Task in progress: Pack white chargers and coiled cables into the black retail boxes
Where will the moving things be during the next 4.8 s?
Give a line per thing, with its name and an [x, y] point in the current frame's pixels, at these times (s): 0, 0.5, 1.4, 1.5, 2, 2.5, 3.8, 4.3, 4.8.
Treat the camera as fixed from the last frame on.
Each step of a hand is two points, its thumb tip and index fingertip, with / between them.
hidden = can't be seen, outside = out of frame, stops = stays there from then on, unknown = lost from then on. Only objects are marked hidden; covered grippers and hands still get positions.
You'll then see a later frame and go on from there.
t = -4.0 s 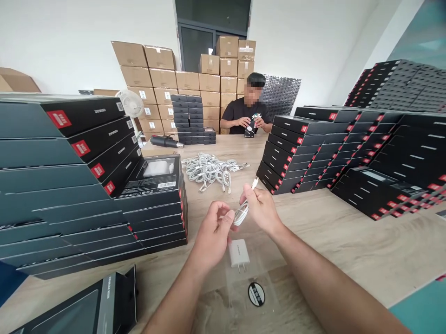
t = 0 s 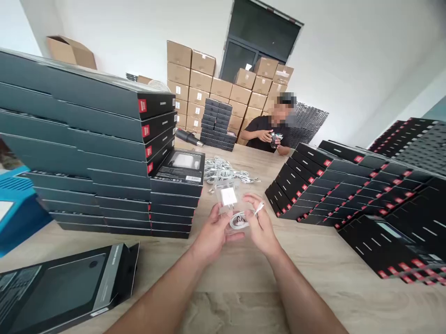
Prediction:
coiled white cable: [239, 221] [232, 218] [229, 220] [229, 216] [229, 217] [228, 216] [233, 225] [236, 234] [250, 212]
clear plastic tray with white charger: [232, 206] [227, 203] [224, 204] [223, 201] [224, 203] [226, 203] [227, 210] [232, 218] [246, 237]
left hand: [235, 210]/[230, 203] [234, 214]/[229, 208] [228, 216]/[225, 211] [230, 217]/[227, 209] [231, 222]/[229, 208] [231, 223]/[229, 211] [236, 219]/[232, 200] [239, 227]/[236, 211] [234, 225]/[231, 210]
right hand: [246, 210]/[240, 202] [241, 219]/[237, 198] [234, 213]/[232, 205] [236, 213]/[234, 203] [241, 209]/[238, 210] [246, 205]/[244, 207] [241, 213]/[243, 212] [245, 210]/[243, 208] [269, 199]/[268, 198]

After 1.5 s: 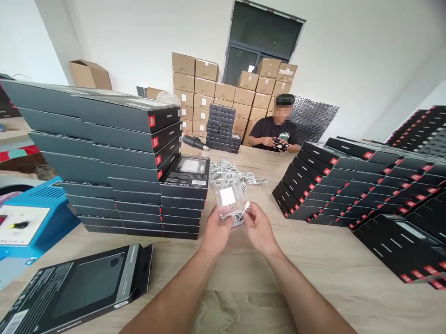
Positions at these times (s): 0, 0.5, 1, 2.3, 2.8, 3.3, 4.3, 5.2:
coiled white cable: [237, 218] [236, 219] [236, 218] [241, 227] [243, 235] [257, 213] [251, 209] [250, 210]
clear plastic tray with white charger: [230, 203] [231, 205] [233, 204] [234, 212] [239, 220] [254, 238] stops
left hand: [237, 219]/[234, 211] [238, 223]/[236, 210] [239, 225]/[236, 213] [243, 220]/[239, 202] [246, 228]/[243, 213] [241, 226]/[238, 212] [249, 215]/[237, 212] [245, 216]/[238, 217]
right hand: [243, 214]/[241, 205] [248, 211]/[245, 211] [252, 206]/[251, 209] [248, 215]/[251, 214] [251, 211]/[250, 210] [275, 200]/[274, 199] [261, 204]/[258, 206] [248, 210]/[249, 206]

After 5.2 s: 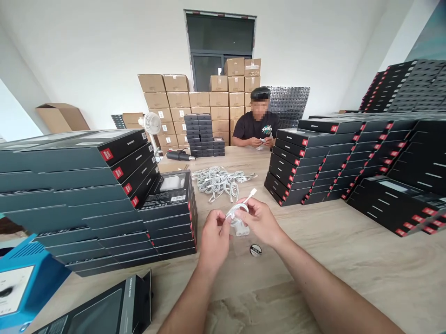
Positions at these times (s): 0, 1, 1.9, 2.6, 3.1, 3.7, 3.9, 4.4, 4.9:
coiled white cable: [237, 212] [237, 212] [238, 214] [246, 218] [247, 206] [240, 205] [234, 210] [232, 223] [232, 227]
clear plastic tray with white charger: [248, 238] [248, 238] [248, 238] [248, 238] [248, 238] [227, 205] [222, 202] [221, 211] [223, 211]
left hand: [234, 219]/[228, 222] [233, 217]/[225, 219] [237, 217]/[236, 221] [244, 228]/[245, 233] [236, 244]/[230, 246] [231, 214]/[226, 210] [224, 213]/[220, 208] [226, 217]/[219, 213] [229, 220]/[220, 214]
right hand: [234, 213]/[235, 208] [234, 209]/[237, 207] [244, 200]/[240, 204] [246, 199]/[248, 206] [252, 201]/[253, 195] [245, 205]/[243, 194] [243, 208]/[240, 201] [243, 211]/[237, 206] [232, 218]/[233, 211]

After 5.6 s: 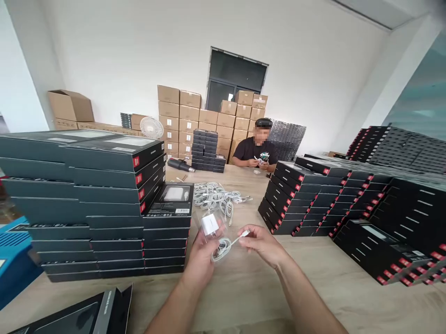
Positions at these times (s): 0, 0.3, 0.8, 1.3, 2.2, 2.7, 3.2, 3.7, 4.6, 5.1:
coiled white cable: [222, 249] [228, 247] [225, 251] [229, 252] [227, 244] [228, 244] [230, 244] [230, 254] [230, 269] [224, 266]
clear plastic tray with white charger: [215, 234] [219, 235] [217, 236] [219, 237] [221, 231] [222, 231] [227, 228] [224, 239] [224, 250] [218, 251]
left hand: [222, 240]/[217, 222] [229, 246]/[223, 225] [225, 242]/[220, 224] [227, 251]/[221, 230] [232, 251]/[225, 232] [230, 254]/[225, 236] [236, 247]/[230, 228] [230, 245]/[227, 227] [231, 253]/[229, 237] [221, 250]/[220, 235]
right hand: [237, 242]/[236, 238] [240, 228]/[242, 226] [237, 229]/[238, 227] [242, 226]/[243, 224] [235, 238]/[237, 233] [242, 227]/[243, 229] [244, 224]/[244, 217] [240, 228]/[239, 226] [236, 240]/[228, 241] [233, 245]/[222, 235]

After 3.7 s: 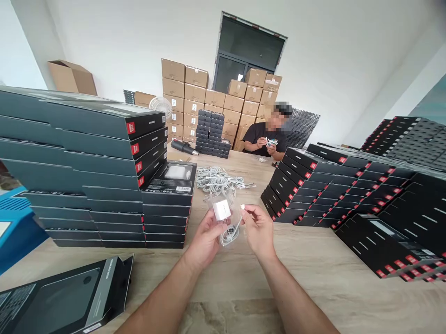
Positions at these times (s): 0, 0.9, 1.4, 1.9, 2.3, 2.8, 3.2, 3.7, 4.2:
coiled white cable: [230, 234] [229, 247] [223, 244] [221, 242] [219, 242] [221, 242] stops
clear plastic tray with white charger: [225, 219] [225, 230] [219, 229] [216, 228] [215, 227] [217, 227] [218, 225] stops
left hand: [230, 225]/[228, 208] [231, 233]/[230, 217] [220, 230]/[221, 215] [219, 227]/[217, 212] [218, 227]/[219, 212] [219, 230]/[223, 210] [219, 229]/[222, 211] [222, 230]/[225, 209] [222, 230]/[227, 211]
right hand: [242, 210]/[241, 208] [236, 221]/[228, 222] [233, 225]/[223, 216] [230, 224]/[221, 212] [229, 224]/[222, 212] [230, 231]/[223, 212] [229, 226]/[221, 210] [235, 225]/[226, 207] [232, 227]/[230, 205]

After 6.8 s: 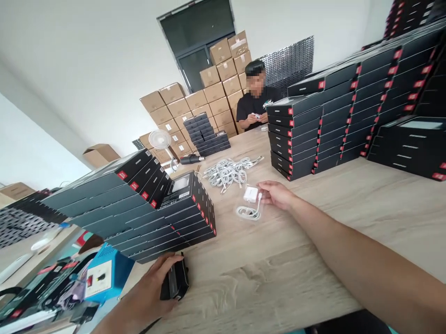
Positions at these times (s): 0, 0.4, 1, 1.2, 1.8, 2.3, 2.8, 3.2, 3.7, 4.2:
coiled white cable: [248, 212] [247, 211] [241, 182] [247, 178] [248, 182] hidden hidden hidden hidden hidden
clear plastic tray with white charger: [250, 201] [249, 199] [249, 175] [255, 169] [251, 170] [247, 168] [242, 200] [238, 202] stops
black retail box with window: [171, 283] [218, 274] [242, 226] [239, 212] [245, 204] [248, 196] [241, 197] [236, 202] stops
left hand: [167, 300]/[182, 258] [217, 293]/[219, 243] [255, 213]/[236, 191] [256, 203]/[237, 179] [257, 194]/[239, 172] [257, 194]/[233, 169] [235, 200]/[219, 185] [225, 199]/[229, 194] [224, 196]/[230, 192] [227, 199]/[231, 190]
right hand: [257, 185]/[257, 185] [257, 182]/[257, 182] [266, 167]/[266, 164] [274, 160]/[273, 156] [271, 159]/[265, 160] [261, 173]/[255, 167] [252, 174]/[247, 171] [247, 185]/[249, 185] [245, 186]/[243, 186] [248, 190]/[243, 186]

